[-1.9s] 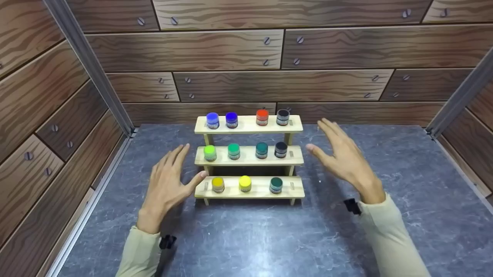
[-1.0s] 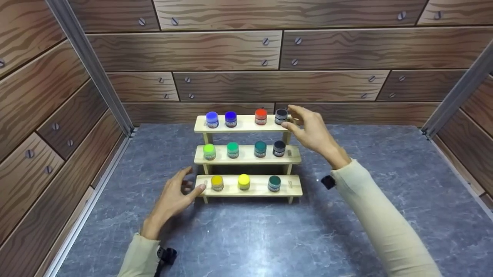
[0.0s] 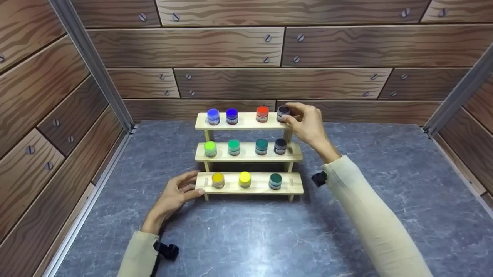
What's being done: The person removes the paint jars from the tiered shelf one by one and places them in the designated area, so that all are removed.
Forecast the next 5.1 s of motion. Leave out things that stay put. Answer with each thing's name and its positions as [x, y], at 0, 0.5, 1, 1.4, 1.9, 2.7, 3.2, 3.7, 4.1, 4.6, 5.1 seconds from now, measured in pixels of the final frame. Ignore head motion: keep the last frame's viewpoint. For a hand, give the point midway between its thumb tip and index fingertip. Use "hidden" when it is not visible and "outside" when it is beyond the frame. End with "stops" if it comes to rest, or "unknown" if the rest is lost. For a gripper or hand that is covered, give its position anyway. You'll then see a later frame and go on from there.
black paint jar: [283, 114] [291, 110] [306, 113] [312, 118] [316, 131] [310, 154] stops
right hand: [290, 114] [298, 112] [312, 115] [318, 121] [322, 134] [316, 156] [317, 156] [318, 119] [300, 111] [275, 114] [268, 117]

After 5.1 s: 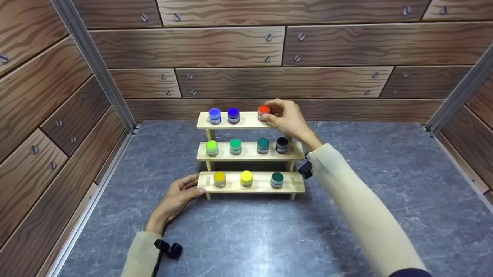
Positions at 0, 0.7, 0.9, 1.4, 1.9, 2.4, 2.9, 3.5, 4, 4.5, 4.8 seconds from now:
red paint jar: [263, 113] [274, 108] [284, 107] [306, 108] [323, 116] [328, 131] [329, 145] [326, 152] stops
right hand: [270, 116] [280, 112] [289, 111] [311, 112] [327, 119] [332, 134] [333, 147] [330, 155] [330, 156] [331, 144] [323, 125]

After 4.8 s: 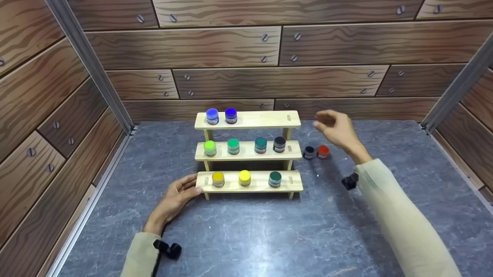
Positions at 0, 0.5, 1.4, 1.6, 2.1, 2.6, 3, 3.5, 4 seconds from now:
dark blue paint jar: [230, 115] [230, 115] [230, 115] [231, 115] [231, 115] [251, 112] [274, 108] [301, 109] [324, 116]
right hand: [320, 124] [294, 110] [244, 114] [239, 116] [238, 118] [258, 114] [279, 112] [306, 113] [328, 118]

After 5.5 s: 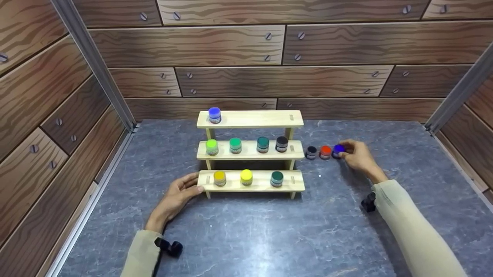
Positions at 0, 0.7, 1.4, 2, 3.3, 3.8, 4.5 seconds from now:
light blue paint jar: [215, 115] [215, 115] [215, 115] [215, 115] [215, 115] [225, 111] [259, 108]
right hand: [343, 153] [344, 153] [315, 115] [271, 107] [221, 118] [232, 114] [266, 111]

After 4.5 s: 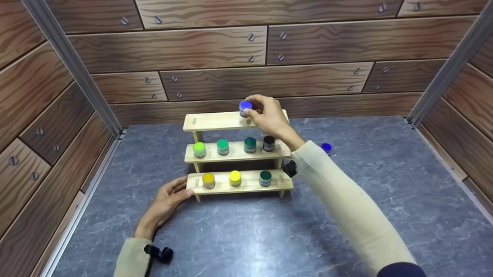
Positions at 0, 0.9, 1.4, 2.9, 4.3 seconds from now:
light blue paint jar: [245, 109] [299, 103] [326, 101] [339, 141] [338, 148]
right hand: [252, 111] [305, 107] [330, 106] [344, 142] [337, 133]

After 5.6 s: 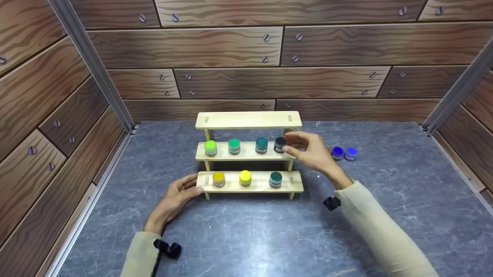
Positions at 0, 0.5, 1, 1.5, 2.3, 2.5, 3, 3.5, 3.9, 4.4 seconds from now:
black paint jar: [280, 145] [280, 144] [290, 144] [309, 141] [316, 154] [314, 158] [313, 163] stops
right hand: [290, 146] [287, 146] [298, 145] [316, 143] [321, 157] [320, 160] [320, 164] [320, 164] [322, 158] [312, 145]

